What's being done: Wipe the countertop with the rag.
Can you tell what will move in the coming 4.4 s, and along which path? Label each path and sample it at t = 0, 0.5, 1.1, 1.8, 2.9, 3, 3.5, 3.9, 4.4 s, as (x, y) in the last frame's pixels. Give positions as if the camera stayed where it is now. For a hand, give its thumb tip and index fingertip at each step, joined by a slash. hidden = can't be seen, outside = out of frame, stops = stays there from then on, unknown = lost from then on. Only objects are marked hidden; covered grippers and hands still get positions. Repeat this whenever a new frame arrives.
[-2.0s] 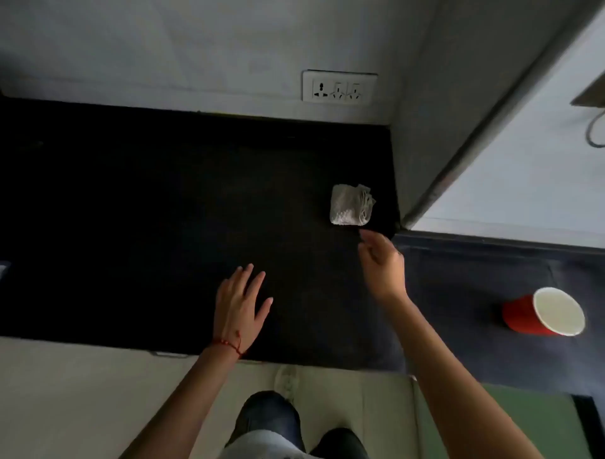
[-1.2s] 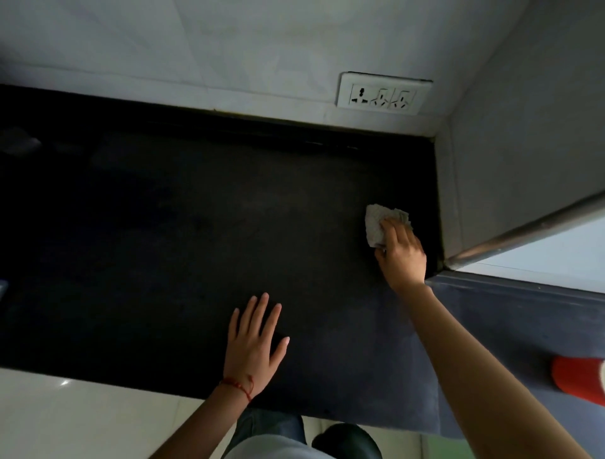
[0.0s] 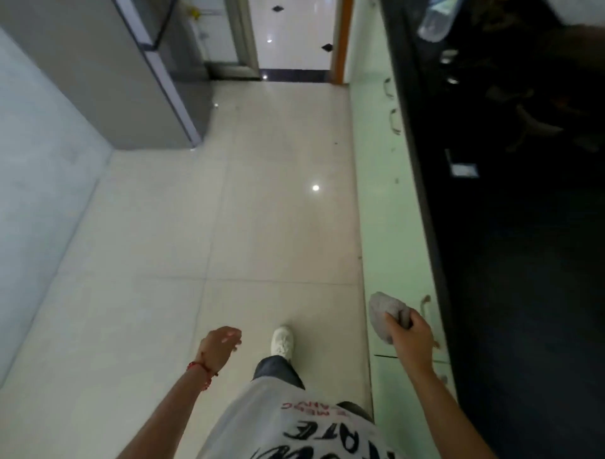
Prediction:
grey rag: (388, 314) (341, 229) (305, 100) (296, 42) outside outside outside outside outside
left hand: (233, 338)/(241, 338) (221, 237)/(224, 238) (206, 135)/(208, 143) (224, 34)/(225, 42) outside outside outside outside outside
right hand: (385, 315)/(393, 325) (343, 233)/(347, 238) (308, 108)/(311, 105) (298, 47)/(300, 51) outside outside outside outside outside

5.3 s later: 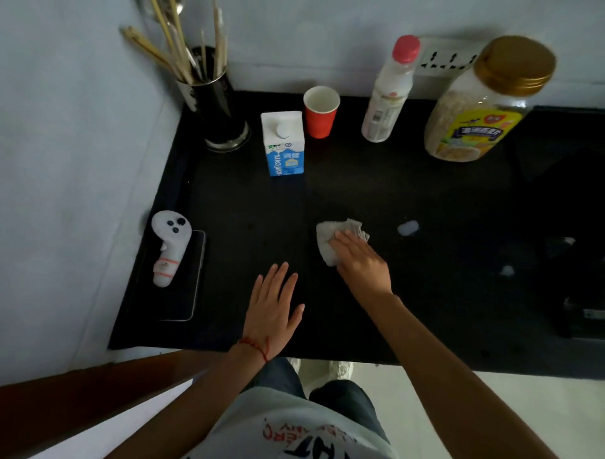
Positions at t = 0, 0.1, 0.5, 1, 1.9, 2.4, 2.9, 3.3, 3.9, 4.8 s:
grey rag: (338, 239) (348, 223) (395, 250) (409, 233) (370, 246) (417, 239) (447, 263) (489, 283) (513, 264) (479, 283)
left hand: (300, 303)/(290, 277) (308, 303)/(300, 278) (322, 304)/(312, 282) (321, 309)/(314, 281) (320, 311)/(314, 285) (320, 310)/(314, 284) (375, 326)/(373, 295) (401, 331)/(401, 305) stops
right hand: (341, 265)/(334, 239) (345, 241)/(342, 214) (397, 272)/(392, 251) (406, 263)/(404, 231) (373, 273)/(365, 247) (417, 264)/(410, 232) (441, 282)/(442, 257) (475, 309)/(477, 282) (495, 285)/(502, 259) (474, 309)/(475, 282)

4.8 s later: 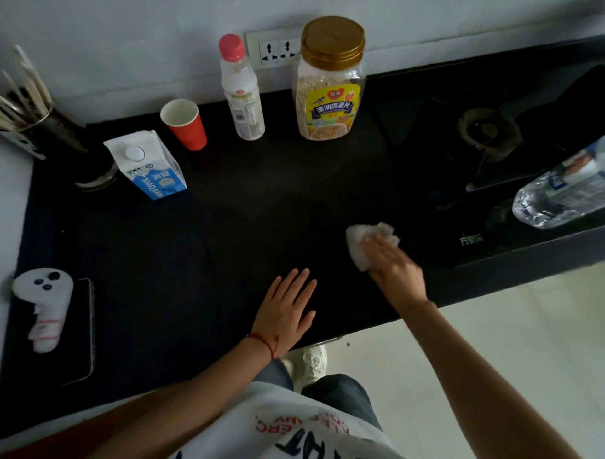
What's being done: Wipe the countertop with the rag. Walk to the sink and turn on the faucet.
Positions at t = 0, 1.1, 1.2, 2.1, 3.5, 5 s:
grey rag: (369, 243) outside outside outside outside outside
left hand: (311, 311)/(309, 286) (435, 401)/(430, 400) (443, 404)/(442, 416) outside outside outside
right hand: (372, 268)/(365, 244) outside outside outside outside outside

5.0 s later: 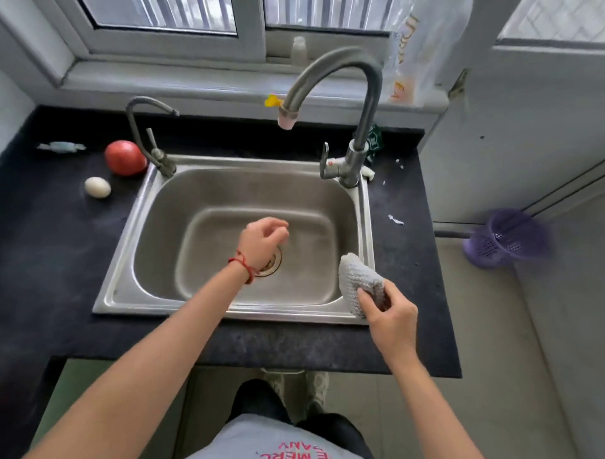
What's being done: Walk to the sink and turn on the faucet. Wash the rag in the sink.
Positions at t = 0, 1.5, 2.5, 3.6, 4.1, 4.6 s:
grey rag: (360, 283) (333, 226) (270, 216) (271, 209) (277, 214) (284, 225)
left hand: (285, 231)/(287, 227) (282, 185)/(281, 182) (252, 213)/(252, 216) (240, 194)/(241, 196) unknown
right hand: (358, 291)/(362, 292) (333, 230)/(336, 237) (279, 212)/(276, 210) (292, 198)/(285, 200) (276, 183)/(279, 201) (292, 189)/(289, 209)

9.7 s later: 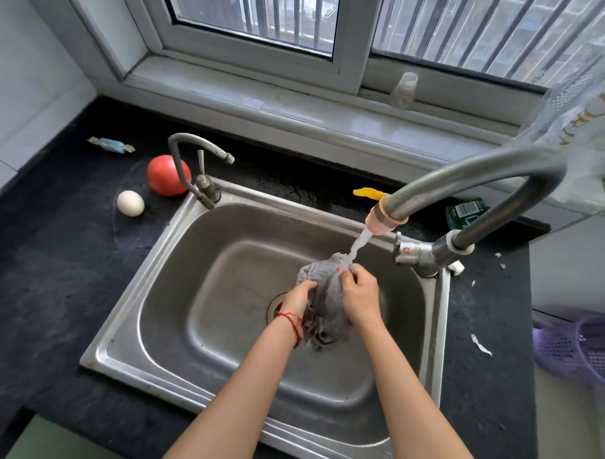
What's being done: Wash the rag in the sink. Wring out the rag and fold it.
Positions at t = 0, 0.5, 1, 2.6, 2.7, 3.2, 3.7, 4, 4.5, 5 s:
grey rag: (326, 295) (328, 289) (333, 297) (337, 302) (340, 297) (316, 306) (314, 296) (312, 299) (319, 294) (340, 294)
metal faucet lever handle: (402, 250) (402, 250) (402, 250) (402, 250) (402, 250) (419, 244) (404, 249) stops
right hand: (339, 265)/(340, 282) (340, 262)/(342, 277) (355, 263)/(345, 288) (356, 262)/(356, 278) (360, 257)/(360, 273) (389, 238)/(404, 214) (313, 285)/(318, 263) (317, 317)/(322, 312) (334, 301)/(325, 293) (345, 280)/(349, 306)

